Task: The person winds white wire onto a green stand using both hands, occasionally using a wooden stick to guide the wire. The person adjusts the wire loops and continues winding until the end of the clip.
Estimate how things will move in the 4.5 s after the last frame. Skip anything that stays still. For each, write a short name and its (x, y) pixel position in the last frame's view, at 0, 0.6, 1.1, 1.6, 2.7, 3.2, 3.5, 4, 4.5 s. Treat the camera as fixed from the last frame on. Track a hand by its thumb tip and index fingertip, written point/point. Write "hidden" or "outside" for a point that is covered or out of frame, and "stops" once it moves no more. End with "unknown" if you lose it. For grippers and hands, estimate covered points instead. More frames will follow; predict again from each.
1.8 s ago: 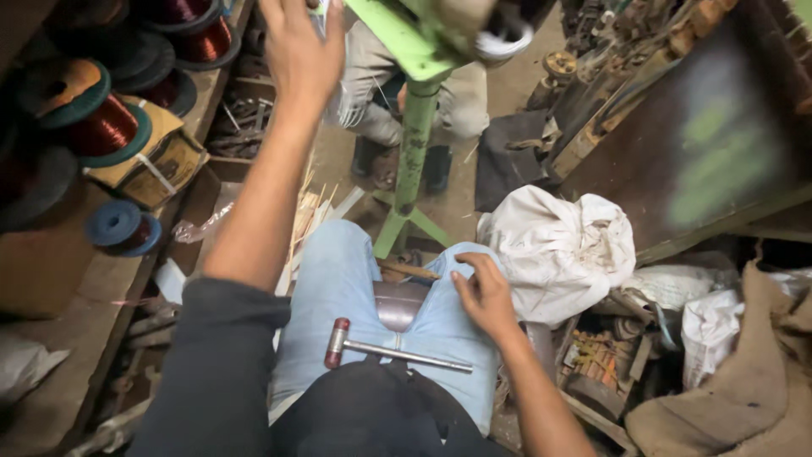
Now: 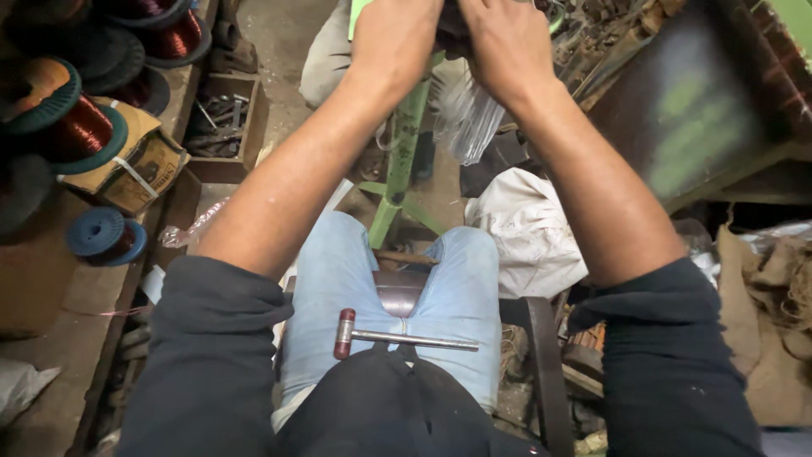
thin wooden stick: hidden hidden hidden hidden (256, 258) (256, 258) (249, 264) (200, 281) (499, 293)
left hand: (432, 22)/outside (424, 55)/(437, 17) unknown
right hand: (471, 43)/outside (452, 46)/(457, 15) unknown

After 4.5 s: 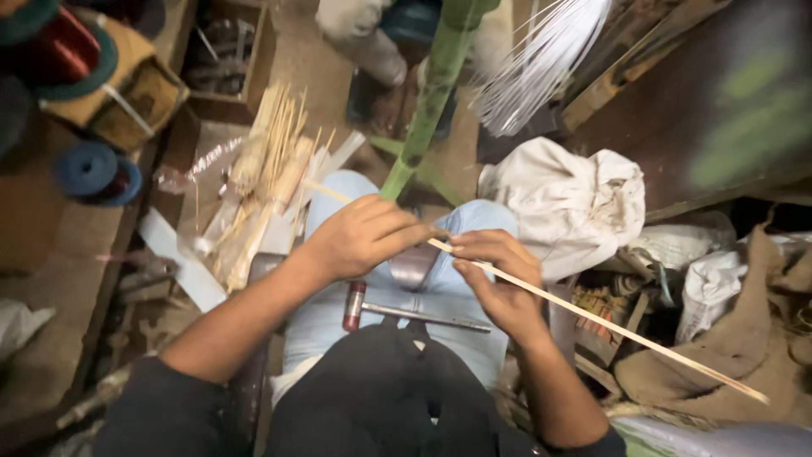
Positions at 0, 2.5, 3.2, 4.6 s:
thin wooden stick: (533, 289) (487, 230) (449, 121) (487, 119)
left hand: (401, 247)/(421, 227) outside outside outside
right hand: (454, 265)/(463, 244) (482, 25)/(492, 8) outside outside

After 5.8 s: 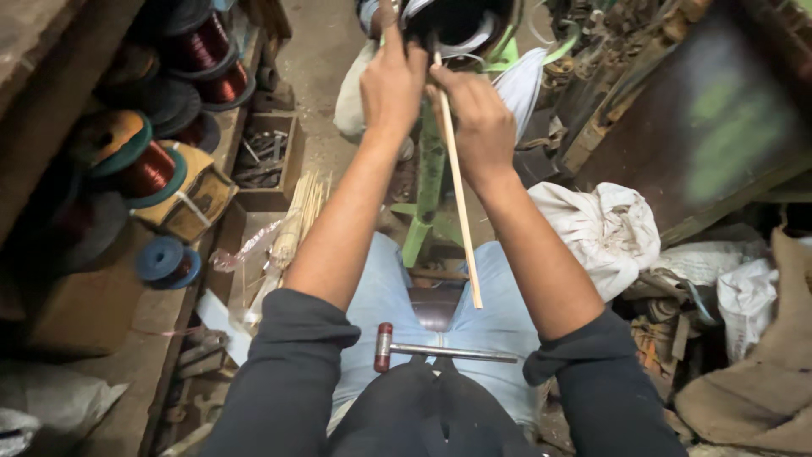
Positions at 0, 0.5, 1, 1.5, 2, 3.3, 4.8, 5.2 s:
thin wooden stick: (457, 182) (591, 246) (511, 335) (517, 323) (527, 306) (523, 292) (508, 295) (509, 295)
left hand: (422, 31)/outside (415, 41)/outside (414, 47)/outside (417, 44)/outside (422, 47)/outside stops
right hand: (437, 87)/(440, 67) (500, 189)/(503, 177) (448, 314)/(446, 307) (457, 304)/(455, 296) (465, 284)/(465, 276) (466, 275)/(468, 271) (460, 279)/(460, 274) (459, 279)/(460, 274)

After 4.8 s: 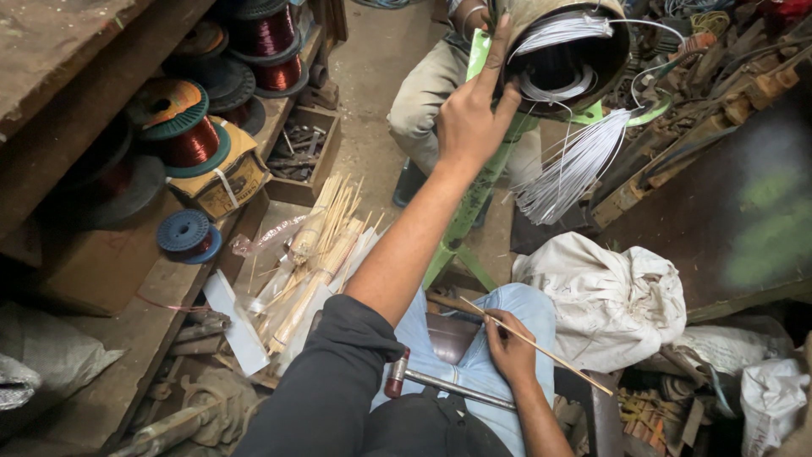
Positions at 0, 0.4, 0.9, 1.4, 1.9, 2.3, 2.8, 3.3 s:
thin wooden stick: (535, 345) (536, 345) (537, 344) (537, 345) (537, 345) (538, 345) (537, 344) (573, 353)
right hand: (487, 318)/(488, 312) (487, 318)/(488, 312) (488, 318)/(488, 311) (488, 317)/(489, 312) (488, 317)/(489, 311) (488, 317)/(489, 311) (488, 318)/(489, 312) (512, 304)/(512, 297)

